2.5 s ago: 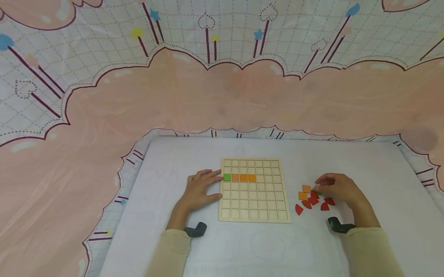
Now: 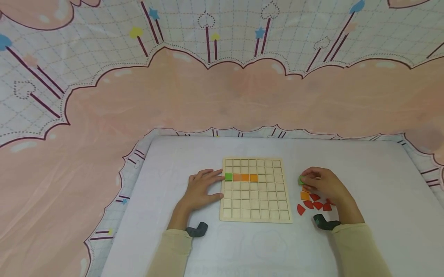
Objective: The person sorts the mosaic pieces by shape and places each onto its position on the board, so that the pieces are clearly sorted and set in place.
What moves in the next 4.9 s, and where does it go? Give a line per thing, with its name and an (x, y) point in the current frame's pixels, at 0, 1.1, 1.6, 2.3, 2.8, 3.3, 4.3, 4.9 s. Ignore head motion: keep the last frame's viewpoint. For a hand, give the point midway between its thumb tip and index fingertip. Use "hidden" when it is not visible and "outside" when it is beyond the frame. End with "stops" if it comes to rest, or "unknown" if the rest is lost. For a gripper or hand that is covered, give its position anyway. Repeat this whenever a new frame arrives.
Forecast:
green square tile: (301, 181) (265, 177) stops
right hand: (295, 178) (262, 175) (260, 175) (259, 175) (259, 177) (260, 177) (294, 177) (300, 188)

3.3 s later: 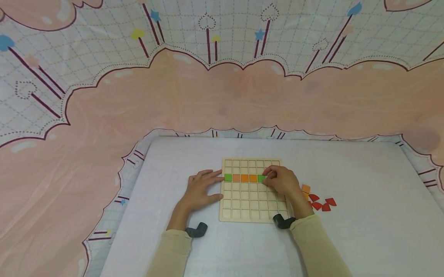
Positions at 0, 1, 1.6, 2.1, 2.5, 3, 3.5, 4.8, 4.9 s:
pale orange square tile: (306, 189) (306, 189) (306, 189) (305, 188) (306, 187) (300, 183) (289, 178) (270, 178) (270, 178)
right hand: (259, 178) (293, 177) (299, 188) (299, 189) (298, 187) (291, 182) (284, 177) (267, 175) (267, 175)

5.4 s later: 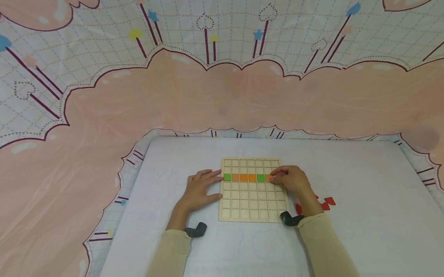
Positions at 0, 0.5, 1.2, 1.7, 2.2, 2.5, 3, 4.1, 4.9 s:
bright orange square tile: (302, 195) (302, 195) (302, 195) (302, 195) (302, 194) (302, 194) (301, 190) (280, 177) (278, 178)
right hand: (266, 176) (266, 177) (272, 177) (291, 181) (295, 192) (296, 194) (297, 192) (277, 174) (274, 175)

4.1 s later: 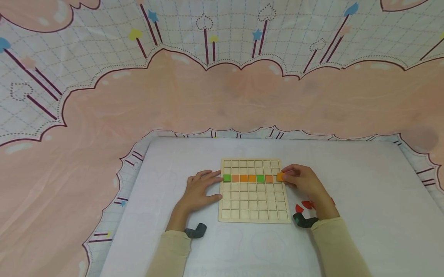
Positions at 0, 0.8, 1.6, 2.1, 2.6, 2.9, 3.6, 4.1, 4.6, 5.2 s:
right hand: (277, 174) (274, 176) (274, 176) (273, 177) (274, 178) (275, 178) (291, 183) (312, 191) (323, 201) (322, 201)

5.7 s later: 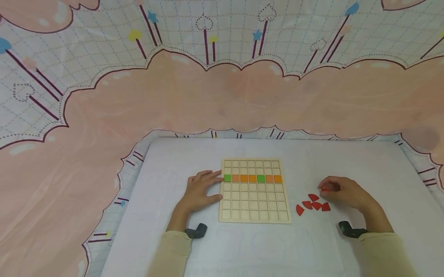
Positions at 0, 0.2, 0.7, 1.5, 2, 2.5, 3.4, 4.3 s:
red quarter-circle tile: (325, 189) (313, 185) (278, 183) (240, 184) (230, 184) stops
right hand: (314, 192) (302, 188) (273, 182) (239, 183) (228, 182) (227, 183) stops

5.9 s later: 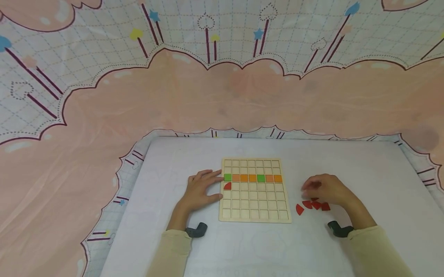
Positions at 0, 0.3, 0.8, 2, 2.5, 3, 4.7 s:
red quarter-circle tile: (314, 199) (314, 199) (313, 196) (286, 185) (263, 183) (248, 181) (237, 186)
right hand: (297, 193) (305, 196) (306, 197) (277, 188) (255, 185) (241, 181) (233, 185)

